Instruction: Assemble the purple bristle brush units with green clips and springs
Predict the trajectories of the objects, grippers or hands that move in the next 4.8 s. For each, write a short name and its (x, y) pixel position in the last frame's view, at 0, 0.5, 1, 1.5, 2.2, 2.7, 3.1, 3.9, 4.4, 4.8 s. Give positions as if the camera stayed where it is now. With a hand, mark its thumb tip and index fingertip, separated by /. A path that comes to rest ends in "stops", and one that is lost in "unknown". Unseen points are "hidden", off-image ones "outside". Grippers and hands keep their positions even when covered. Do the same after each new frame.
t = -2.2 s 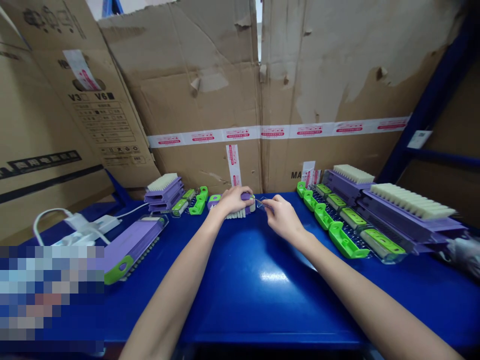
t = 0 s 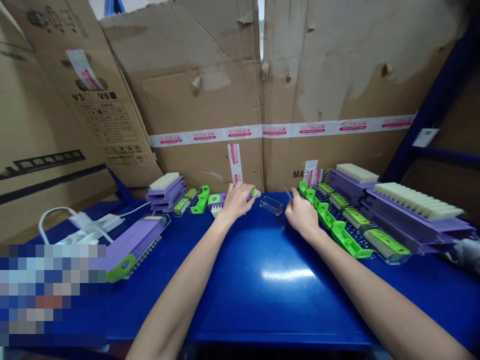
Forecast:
purple bristle brush body: (225, 205) (225, 203) (222, 203) (220, 203) (228, 199) (228, 199) (228, 199) (228, 199) (228, 199) (236, 200)
small green brush insert: (255, 193) (255, 188) (250, 187) (251, 189) (259, 191) (262, 182) (275, 189) (274, 199) stops
left hand: (255, 195)/(255, 190) (256, 193)/(255, 187) (251, 192)/(250, 186) (250, 192)/(247, 185) (260, 191)/(256, 187) (261, 181)/(259, 177) (274, 183)/(276, 182) (272, 203)/(274, 206) (260, 204)/(261, 197) (234, 191)/(226, 192)
right hand: (291, 202)/(291, 189) (298, 210)/(296, 201) (298, 210)/(295, 203) (298, 210)/(295, 203) (298, 210)/(295, 201) (297, 209)/(294, 202) (280, 197)/(282, 187) (276, 206)/(273, 208) (275, 210)/(274, 200) (277, 208)/(281, 193)

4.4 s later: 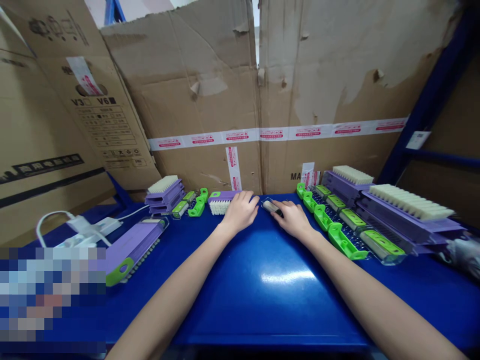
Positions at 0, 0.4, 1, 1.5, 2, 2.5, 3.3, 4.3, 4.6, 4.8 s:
purple bristle brush body: (224, 202) (233, 203) (237, 204) (247, 204) (243, 206) (240, 208) (246, 207) (254, 211) (256, 204) (255, 202)
green end clip: (215, 195) (220, 197) (227, 199) (233, 201) (230, 218) (237, 222) (239, 219) hidden hidden hidden
clear plastic cover: (273, 211) (274, 208) (267, 203) (269, 202) (269, 202) (269, 202) (269, 202) hidden hidden hidden
left hand: (257, 206)/(259, 199) (232, 193)/(224, 194) (236, 196)/(228, 197) (244, 203)/(238, 195) (239, 199)/(236, 197) (238, 194)/(236, 212) (243, 223)/(238, 200) (243, 224)/(251, 197) (244, 213)/(253, 190) (244, 211)/(250, 188)
right hand: (273, 212)/(271, 202) (275, 210)/(278, 195) (272, 218)/(270, 198) (276, 212)/(277, 193) (275, 212)/(276, 194) (274, 213)/(274, 194) (272, 213)/(272, 194) (263, 222)/(264, 193) (272, 210)/(265, 188) (276, 207)/(263, 189)

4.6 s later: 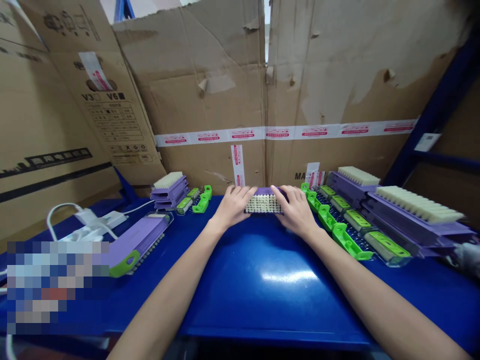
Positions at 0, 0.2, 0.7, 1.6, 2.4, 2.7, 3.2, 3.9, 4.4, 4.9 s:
purple bristle brush body: (263, 201) (261, 199) (262, 202) (265, 200) (271, 199) (263, 200) (259, 206) (253, 206) (253, 205) (254, 201)
green end clip: hidden hidden (252, 190) (253, 188) (249, 196) (242, 191) (243, 212) (235, 211) stops
left hand: (248, 211)/(258, 188) (248, 208)/(255, 186) (250, 211)/(254, 192) (251, 210)/(255, 191) (265, 211)/(258, 186) (260, 194)/(252, 182) (254, 193)/(249, 189) (235, 180)/(243, 193) (234, 179)/(241, 194) (235, 177)/(239, 190)
right hand: (276, 208)/(270, 186) (280, 206)/(268, 187) (280, 206)/(269, 186) (280, 205)/(272, 182) (277, 211)/(282, 177) (266, 219)/(277, 179) (262, 224)/(267, 188) (257, 221)/(264, 185) stops

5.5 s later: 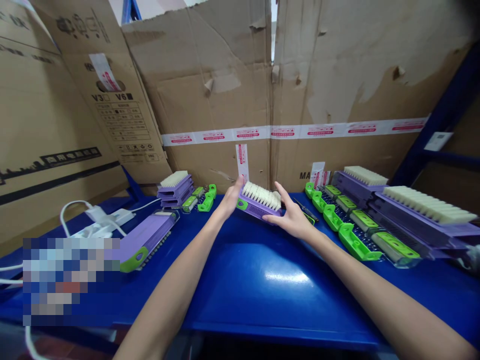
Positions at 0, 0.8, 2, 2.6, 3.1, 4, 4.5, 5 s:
purple bristle brush body: (261, 202) (263, 204) (266, 199) (263, 201) (265, 199) (266, 198) (266, 196) (271, 198)
green end clip: (242, 204) (241, 200) (246, 202) (243, 202) (245, 201) (245, 198) (244, 195) (251, 196)
left hand: (245, 180)/(255, 189) (256, 208)/(252, 192) (257, 200)/(253, 186) (252, 198)/(252, 191) (255, 198)/(249, 188) (252, 203)/(253, 189) (256, 200)/(251, 184) (257, 198)/(257, 186)
right hand: (265, 217)/(275, 181) (267, 218)/(275, 183) (273, 213)/(276, 180) (270, 214)/(272, 183) (272, 213)/(274, 181) (273, 211)/(275, 184) (274, 211)/(275, 183) (279, 209)/(280, 181)

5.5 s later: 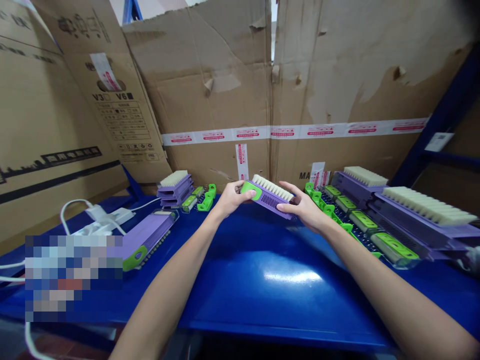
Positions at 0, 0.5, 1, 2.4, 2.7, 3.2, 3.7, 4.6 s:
right hand: (277, 206)/(278, 183) (275, 207)/(276, 185) (273, 203)/(272, 188) (283, 193)/(288, 182) (283, 194)/(285, 185) (286, 192)/(287, 181) (288, 190)/(285, 182) (288, 190)/(282, 179)

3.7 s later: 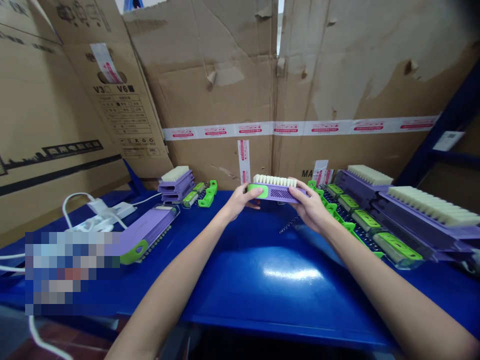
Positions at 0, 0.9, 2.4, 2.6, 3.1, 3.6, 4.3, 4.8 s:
purple bristle brush body: (277, 189) (273, 190) (272, 198) (273, 197) (273, 198) (277, 195) (280, 189) (272, 194)
left hand: (263, 190)/(263, 187) (259, 189)/(257, 178) (257, 198)/(259, 188) (258, 197)/(259, 188) (259, 195)/(252, 190) (261, 192)/(252, 187) (265, 184)/(256, 179) unknown
right hand: (290, 188)/(287, 179) (290, 187)/(284, 176) (280, 200)/(280, 185) (281, 199)/(281, 185) (285, 198)/(281, 184) (289, 195)/(284, 182) (292, 190)/(288, 179) (275, 196)/(283, 184)

